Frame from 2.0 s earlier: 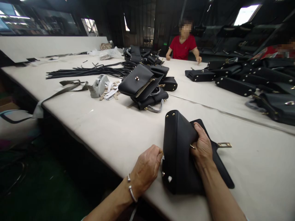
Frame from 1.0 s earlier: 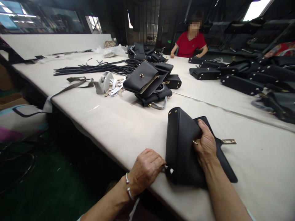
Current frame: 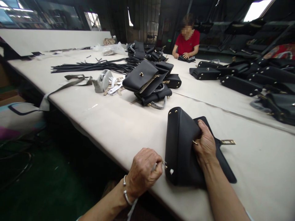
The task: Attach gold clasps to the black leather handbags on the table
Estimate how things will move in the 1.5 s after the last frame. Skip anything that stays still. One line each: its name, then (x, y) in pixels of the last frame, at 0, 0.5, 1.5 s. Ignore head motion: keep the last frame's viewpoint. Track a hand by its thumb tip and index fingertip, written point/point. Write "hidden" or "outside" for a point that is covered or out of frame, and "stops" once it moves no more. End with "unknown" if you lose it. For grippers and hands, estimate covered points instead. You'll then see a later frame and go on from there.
left hand: (160, 161)/(162, 166) (168, 170)/(171, 174) (146, 160)/(146, 168)

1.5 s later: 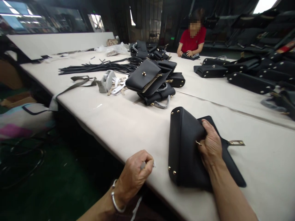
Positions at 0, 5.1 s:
black leather handbag with gold clasp: (192, 149) (168, 67)
left hand: (151, 159)/(150, 168) (159, 74)/(161, 68)

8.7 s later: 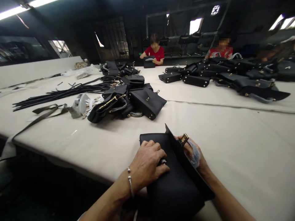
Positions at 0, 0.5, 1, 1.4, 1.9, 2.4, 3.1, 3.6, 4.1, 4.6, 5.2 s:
black leather handbag with wrapped handle: (174, 175) (180, 174) (169, 174) (171, 170) (172, 165) (156, 170) (122, 183) (139, 160) (150, 155) (155, 153) (156, 153)
left hand: (168, 169)/(166, 161) (167, 155)/(167, 160) (142, 157)/(140, 164) (108, 176)/(108, 173) unknown
right hand: (182, 140)/(178, 138) (182, 139)/(180, 138) (183, 142)/(179, 139) (180, 141)/(177, 138) (181, 139)/(178, 137) (173, 129)/(172, 124) (146, 142)/(145, 137) (147, 148)/(147, 143) (146, 150)/(144, 146) stops

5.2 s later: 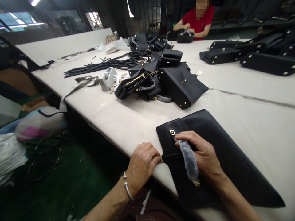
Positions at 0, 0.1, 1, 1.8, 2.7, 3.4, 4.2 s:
black leather handbag with wrapped handle: (213, 162) (213, 161) (213, 162) (212, 161) (212, 161) (204, 160) (185, 157)
left hand: (160, 157)/(159, 159) (159, 156)/(158, 158) (157, 164)/(158, 171) (151, 163)/(153, 160) (159, 152)/(159, 159) (152, 161)/(156, 160) (106, 164)/(111, 154)

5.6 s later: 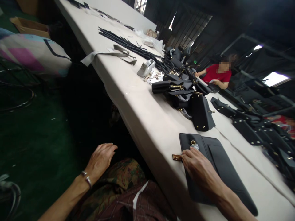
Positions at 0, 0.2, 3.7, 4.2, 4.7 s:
black leather handbag with wrapped handle: (213, 172) (211, 168) hidden (205, 159) (208, 160)

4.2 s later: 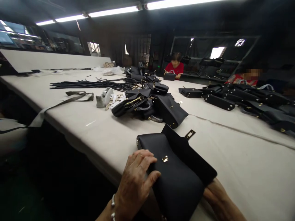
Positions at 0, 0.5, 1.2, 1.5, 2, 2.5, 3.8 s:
black leather handbag with wrapped handle: (175, 169) (172, 171) (169, 151) (170, 150) (171, 152) (171, 153) (168, 154)
left hand: (156, 169)/(156, 162) (145, 168)/(151, 163) (157, 194)/(160, 184) (168, 178)/(166, 173) (167, 185)/(166, 184) (165, 184)/(164, 185) (148, 165)/(150, 156)
right hand: (196, 164)/(188, 160) (195, 191)/(193, 167) (169, 180)/(170, 153) (175, 181)/(177, 154) (172, 184)/(173, 158) (170, 188)/(171, 161) (165, 170)/(164, 147)

